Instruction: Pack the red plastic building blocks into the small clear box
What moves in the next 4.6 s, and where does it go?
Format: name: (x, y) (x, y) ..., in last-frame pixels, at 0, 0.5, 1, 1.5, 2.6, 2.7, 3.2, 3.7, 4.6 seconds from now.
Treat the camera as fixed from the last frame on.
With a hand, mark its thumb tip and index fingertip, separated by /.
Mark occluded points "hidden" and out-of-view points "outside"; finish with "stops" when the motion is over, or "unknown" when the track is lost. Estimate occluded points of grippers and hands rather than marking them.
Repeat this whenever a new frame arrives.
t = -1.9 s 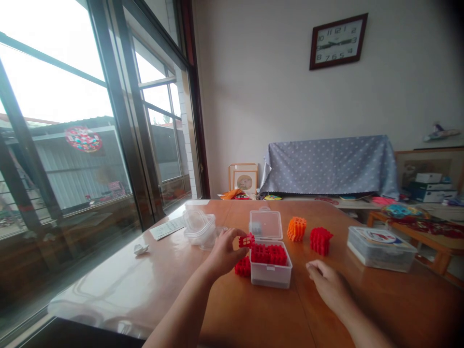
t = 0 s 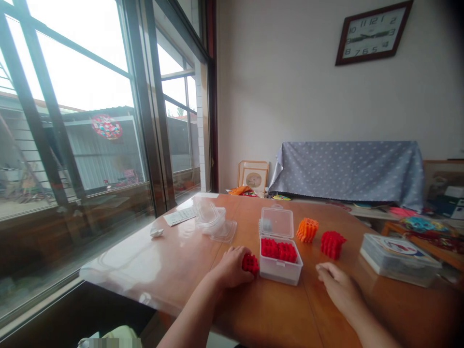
stack of red building blocks: (250, 265) (256, 285) (256, 286) (258, 289) (259, 293) (259, 296) (260, 295) (256, 296) (258, 293)
red waffle building block: hidden hidden hidden hidden hidden hidden (265, 285) (267, 288) (269, 250)
left hand: (251, 279)/(251, 258) (257, 302)/(259, 276) (256, 302)/(260, 278) (255, 300)/(259, 279) (265, 307)/(263, 279) (267, 309)/(265, 281) (270, 312)/(265, 281) stops
right hand: (319, 266)/(317, 272) (319, 265)/(317, 270) (294, 277)/(292, 273) (299, 276)/(298, 281) unknown

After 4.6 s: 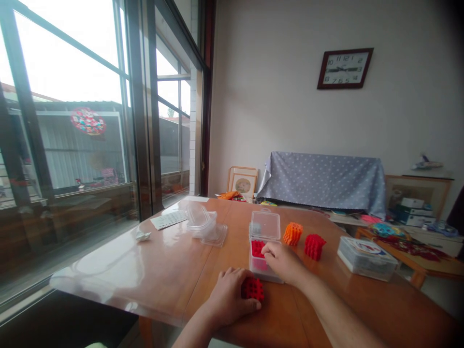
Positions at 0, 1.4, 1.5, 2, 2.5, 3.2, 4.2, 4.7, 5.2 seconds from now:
red waffle building block: hidden (256, 286) (255, 285) (260, 280) (267, 250) (260, 252) hidden hidden hidden
red waffle building block: hidden hidden hidden hidden hidden hidden (254, 288) (256, 289) (269, 248)
left hand: (261, 309)/(256, 282) (257, 309)/(255, 281) (258, 310)/(255, 280) (259, 316)/(253, 279) (255, 312)/(255, 282) stops
right hand: (268, 254)/(264, 259) (267, 273)/(267, 282) (264, 277)/(262, 281) (268, 272)/(268, 273) (274, 248)/(271, 247) (270, 254)/(264, 255) (254, 282)/(259, 285) (259, 282)/(262, 287) (276, 246)/(275, 245)

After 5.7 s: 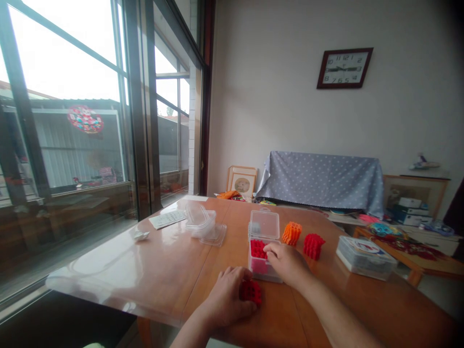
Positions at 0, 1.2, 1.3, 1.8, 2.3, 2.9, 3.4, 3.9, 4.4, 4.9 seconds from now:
red waffle building block: hidden (254, 287) (255, 287) (279, 255) (276, 252) (275, 253) (274, 252) hidden hidden hidden
red waffle building block: hidden hidden hidden hidden hidden hidden hidden (255, 287) (289, 248) (283, 235)
right hand: (270, 252)/(264, 254) (261, 284)/(258, 284) (260, 283)/(260, 284) (287, 256)/(283, 253) (287, 253)/(281, 251) (288, 256)/(281, 257) (286, 255)/(279, 259) (259, 286)/(254, 278) (292, 247)/(292, 244) (287, 231)/(286, 232)

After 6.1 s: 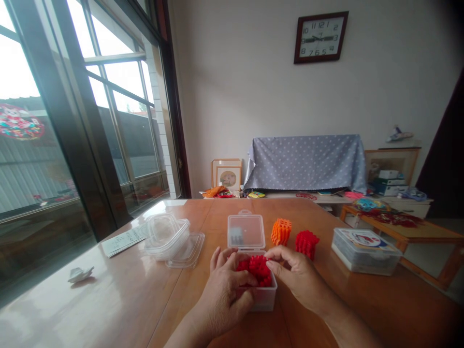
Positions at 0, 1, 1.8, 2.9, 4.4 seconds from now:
red waffle building block: (260, 267) (260, 274) (258, 272) (257, 272) (246, 267)
left hand: (249, 295)/(260, 291) (233, 264)/(240, 281) (234, 268)/(239, 283) (232, 278)/(237, 284) (221, 267)/(230, 264)
right hand: (268, 263)/(264, 263) (269, 273)/(267, 274) (270, 274)/(269, 286) (264, 274)/(275, 290) (245, 275)/(242, 265)

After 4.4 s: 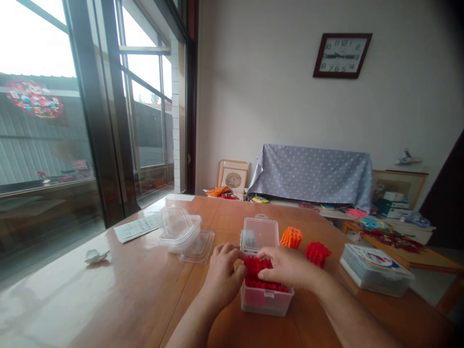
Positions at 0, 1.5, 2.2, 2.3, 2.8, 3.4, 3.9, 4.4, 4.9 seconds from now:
red waffle building block: (264, 269) (276, 263) (276, 272) (275, 273) stops
left hand: (240, 266)/(249, 264) (248, 268)/(255, 270) (250, 273)/(256, 278) (250, 274)/(256, 279) (251, 279)/(257, 281) (249, 277)/(257, 279) (249, 278)/(256, 279) (251, 279)/(255, 286) (240, 246)/(241, 241)
right hand: (263, 276)/(259, 266) (286, 259)/(281, 255) (286, 273)/(279, 270) (286, 276)/(279, 273) (286, 276)/(279, 275) (284, 284)/(277, 281) (286, 302)/(277, 290) (282, 295)/(281, 291) (291, 243)/(287, 243)

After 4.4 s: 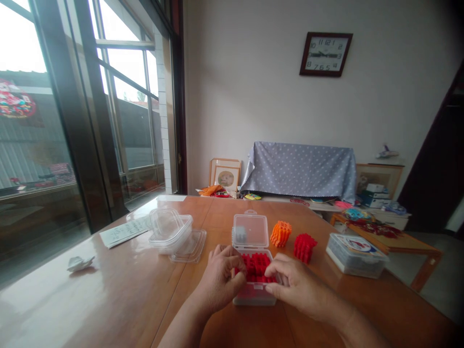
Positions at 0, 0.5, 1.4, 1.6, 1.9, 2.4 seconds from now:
left hand: (240, 274)/(244, 280) (229, 243)/(230, 238) (232, 242)/(239, 246) (245, 260)/(243, 251) (248, 268)/(244, 253) (249, 270)/(246, 256)
right hand: (270, 286)/(269, 283) (278, 236)/(275, 237) (279, 245)/(271, 245) (276, 264)/(270, 257) (269, 284)/(266, 263) (266, 290)/(264, 264)

